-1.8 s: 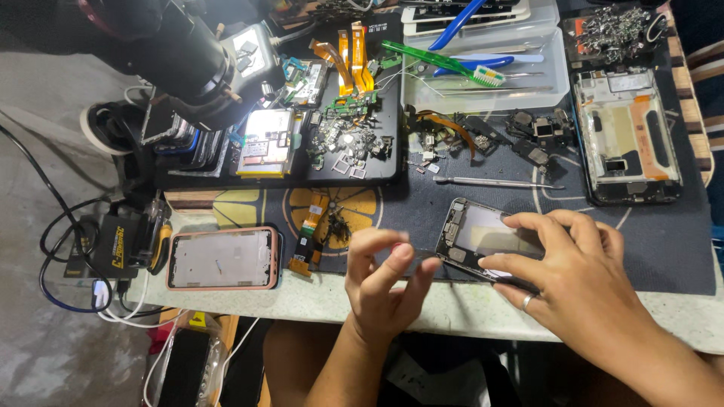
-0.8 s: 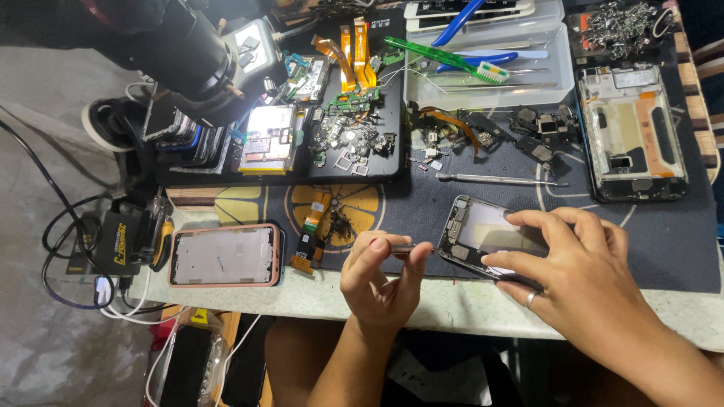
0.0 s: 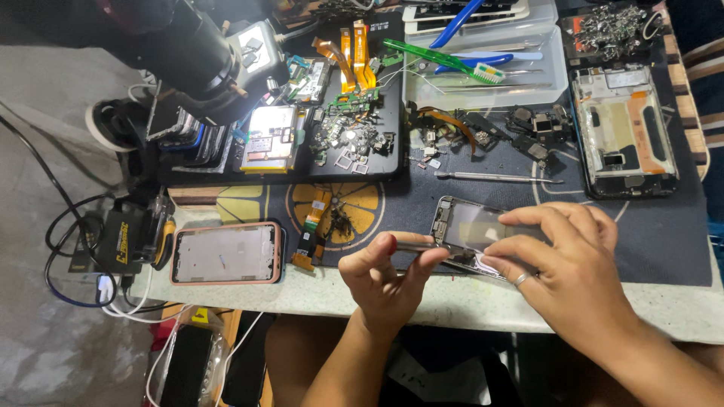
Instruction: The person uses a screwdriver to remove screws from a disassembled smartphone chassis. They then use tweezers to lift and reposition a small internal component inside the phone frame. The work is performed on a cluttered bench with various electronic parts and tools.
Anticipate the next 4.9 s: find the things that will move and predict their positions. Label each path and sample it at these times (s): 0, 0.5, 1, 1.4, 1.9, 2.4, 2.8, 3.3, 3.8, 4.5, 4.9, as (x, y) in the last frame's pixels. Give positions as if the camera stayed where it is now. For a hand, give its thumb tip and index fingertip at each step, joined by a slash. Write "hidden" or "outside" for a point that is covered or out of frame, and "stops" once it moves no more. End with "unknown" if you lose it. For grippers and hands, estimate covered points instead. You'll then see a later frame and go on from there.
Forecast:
red-capped precision screwdriver: (412, 245) (410, 246) (414, 248) (423, 250) (426, 253) (434, 253) (446, 246) (433, 246) (443, 249) (403, 235) (396, 264)
left hand: (438, 252)/(384, 240) (435, 251)/(382, 241) (423, 248)/(397, 237) (437, 253)/(418, 238) (438, 255)/(422, 243) (447, 251)/(437, 241) (443, 246)/(443, 231) (443, 248)/(420, 234) (456, 254)/(433, 233) (418, 236)/(383, 227) (422, 255)/(378, 230)
right hand: (492, 267)/(493, 254) (479, 287)/(488, 233) (498, 285)/(491, 231) (499, 284)/(490, 232) (499, 284)/(493, 239) (497, 288)/(491, 245) (499, 288)/(491, 246) (497, 288)/(490, 246) (496, 286)/(492, 246) (497, 287)/(488, 252) (493, 284)/(485, 257)

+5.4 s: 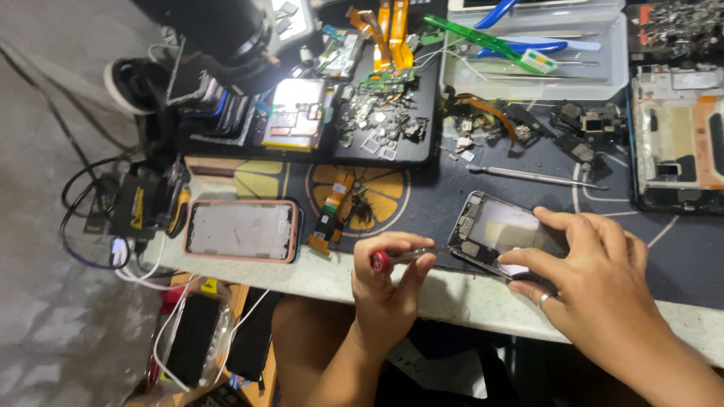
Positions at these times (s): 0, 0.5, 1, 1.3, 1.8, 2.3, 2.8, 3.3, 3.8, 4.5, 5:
red-capped precision screwdriver: (404, 257) (400, 280) (406, 286) (410, 281) (446, 281) (404, 261) (438, 290) (446, 279) (420, 262) (444, 274) (415, 299)
left hand: (430, 259)/(401, 245) (422, 272)/(388, 266) (431, 270)/(413, 268) (437, 264)/(422, 264) (451, 301)/(439, 310) (433, 254)/(416, 258) (447, 293)/(436, 300) (452, 301)/(434, 320) (445, 255)/(418, 260) (449, 298)/(429, 322) (437, 282)/(423, 287)

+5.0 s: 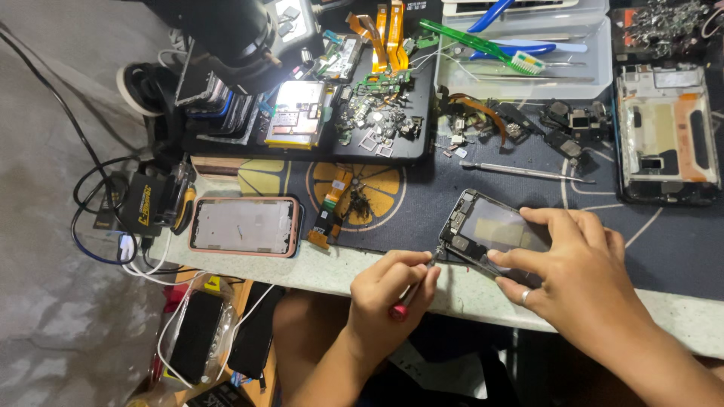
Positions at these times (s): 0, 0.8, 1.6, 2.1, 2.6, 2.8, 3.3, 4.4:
red-capped precision screwdriver: (414, 288) (436, 289) (414, 266) (438, 281) (447, 271) (444, 273) (435, 298) (479, 287)
left hand: (435, 272)/(422, 276) (438, 293)/(437, 288) (442, 255)/(419, 259) (452, 282)/(436, 287) (441, 311)/(424, 318) (449, 293)/(431, 303) (460, 284)/(441, 286) (480, 305)/(471, 337)

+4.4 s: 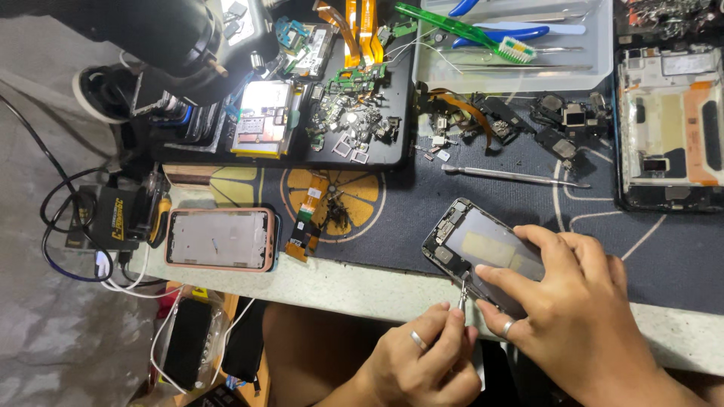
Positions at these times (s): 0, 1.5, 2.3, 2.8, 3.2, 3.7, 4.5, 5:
red-capped precision screwdriver: (462, 303) (384, 285) (398, 317) (401, 316) (391, 309) (409, 285) (440, 288) (451, 288)
left hand: (463, 322)/(452, 359) (409, 285)/(394, 275) (422, 304)/(404, 303) (424, 304)/(405, 304) (416, 300)/(400, 296) (429, 288)/(368, 267) (454, 286)/(423, 282) (460, 286)/(439, 283)
right hand: (488, 309)/(483, 268) (491, 302)/(477, 261) (468, 293)/(475, 276) (490, 309)/(467, 286) (494, 311)/(463, 285) (484, 306)/(463, 285) (482, 304)/(480, 298) (476, 299)/(485, 299)

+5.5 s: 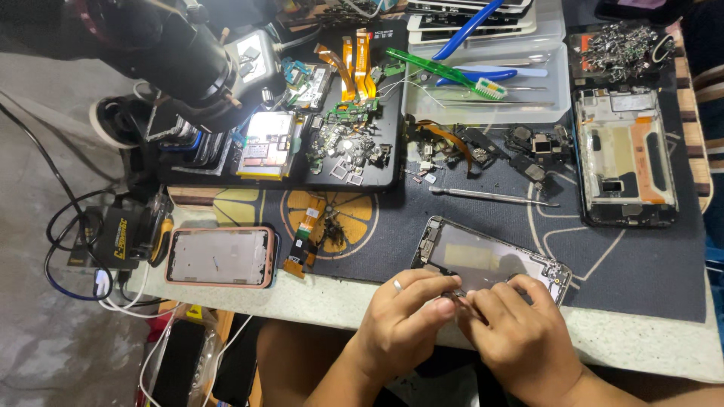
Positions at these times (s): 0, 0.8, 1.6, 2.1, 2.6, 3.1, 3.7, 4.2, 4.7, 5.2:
red-capped precision screwdriver: (452, 297) (453, 296) hidden hidden (399, 281) (380, 250) (398, 262) (352, 266) (362, 272) (363, 277)
open grey smartphone chassis: (492, 263) (492, 263) (494, 261) (492, 261) (491, 262) (485, 265) stops
left hand: (453, 307)/(450, 298) (459, 298)/(449, 286) (444, 298)/(436, 288) (447, 301)/(433, 292) (425, 279)/(372, 266) (388, 258)/(348, 231) (417, 275)/(373, 244) (368, 270)/(319, 254) (381, 276)/(334, 260) (383, 280)/(334, 272)
right hand: (464, 313)/(473, 313) (468, 316)/(464, 305) (468, 312)/(465, 305) (464, 310)/(464, 304) (461, 308)/(450, 294) (460, 301)/(466, 275) (458, 287)/(453, 263) (445, 302)/(452, 280) (449, 293)/(456, 284) (450, 292)/(459, 284)

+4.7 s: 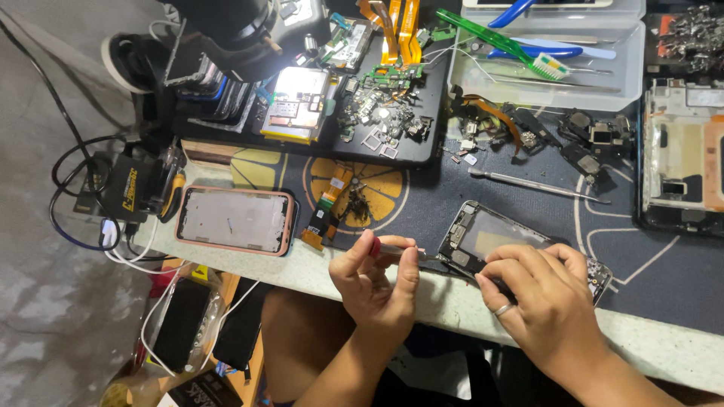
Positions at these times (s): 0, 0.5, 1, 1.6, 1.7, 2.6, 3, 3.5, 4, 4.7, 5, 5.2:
red-capped precision screwdriver: (395, 251) (397, 257) (396, 253) (393, 252) (394, 254) (421, 252) (444, 246) (456, 246) (436, 250) (529, 321) (615, 312) (603, 317)
open grey smartphone chassis: (520, 256) (526, 260) (536, 260) (530, 269) (531, 269) (531, 255) (538, 243) (537, 239) (540, 244) (558, 275) stops
left hand: (413, 257)/(368, 236) (415, 262)/(368, 248) (409, 259)/(364, 245) (408, 258)/(362, 242) (407, 258)/(362, 242) (433, 253)/(401, 245) (448, 246)/(432, 229) (463, 248)/(451, 239) (452, 258)/(415, 245) (547, 364)/(552, 304) (524, 216)/(561, 190) (530, 202)/(539, 185)
right hand: (482, 283)/(491, 274) (484, 281)/(495, 274) (472, 287)/(482, 245) (469, 283)/(480, 255) (468, 283)/(481, 255) (473, 277)/(477, 250) (476, 278)/(478, 249) (476, 278)/(477, 249) (474, 280)/(475, 255) (515, 277)/(523, 238) (553, 253)/(564, 235) (546, 260)/(561, 246)

